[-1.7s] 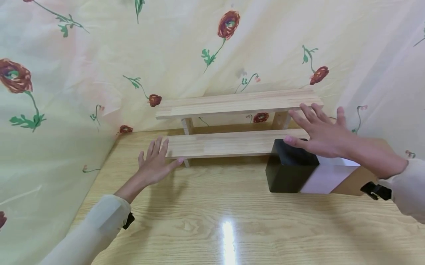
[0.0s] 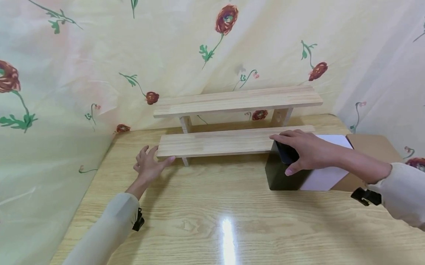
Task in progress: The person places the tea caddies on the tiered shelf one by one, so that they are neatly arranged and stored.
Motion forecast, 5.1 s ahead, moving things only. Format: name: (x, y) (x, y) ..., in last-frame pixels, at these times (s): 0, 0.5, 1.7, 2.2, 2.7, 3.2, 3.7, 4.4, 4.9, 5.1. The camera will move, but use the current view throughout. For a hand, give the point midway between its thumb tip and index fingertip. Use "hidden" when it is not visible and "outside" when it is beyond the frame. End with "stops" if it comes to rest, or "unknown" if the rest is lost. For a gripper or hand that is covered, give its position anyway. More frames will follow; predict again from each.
black tea caddy: (290, 164) (289, 164) (277, 157) (261, 143) (242, 130) (227, 125) (216, 122) (210, 122) stops
right hand: (284, 155) (284, 155) (271, 148) (254, 134) (233, 119) (218, 114) (206, 110) (201, 110) stops

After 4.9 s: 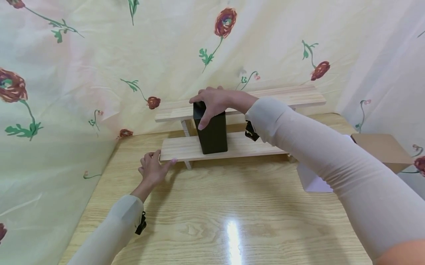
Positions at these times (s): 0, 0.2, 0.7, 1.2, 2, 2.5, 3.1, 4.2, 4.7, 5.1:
white tea caddy: (313, 180) (313, 180) (313, 180) (313, 180) (313, 180) (313, 180) (313, 180) (333, 162) (331, 158) (328, 155)
right hand: (201, 114) (200, 113) (214, 110) (234, 113) (275, 123) (300, 136) (326, 157) (327, 159) (324, 155) (320, 153)

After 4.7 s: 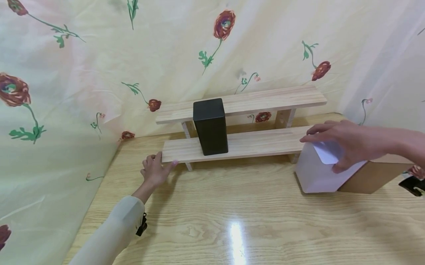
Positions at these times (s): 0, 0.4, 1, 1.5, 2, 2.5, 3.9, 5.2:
white tea caddy: (327, 163) (324, 161) (309, 155) (293, 140) (271, 125) (257, 122) (253, 125) (253, 125)
right hand: (325, 157) (320, 155) (304, 148) (285, 133) (264, 114) (251, 109) (244, 112) (313, 119)

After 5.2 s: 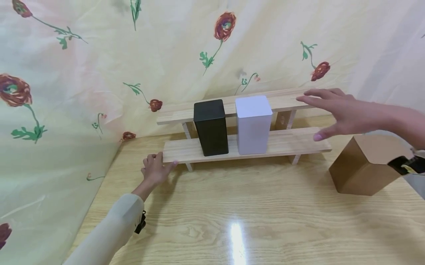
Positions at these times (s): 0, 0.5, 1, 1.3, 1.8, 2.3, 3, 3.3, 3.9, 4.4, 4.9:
gold tea caddy: (368, 165) (368, 165) (368, 165) (368, 165) (368, 163) (366, 159) (358, 140) (346, 135) (323, 122) (307, 120) (300, 117)
right hand: (312, 119) (344, 137) (363, 150) (362, 151) (361, 150) (361, 146) (355, 127) (343, 122) (321, 108) (302, 107) (296, 104)

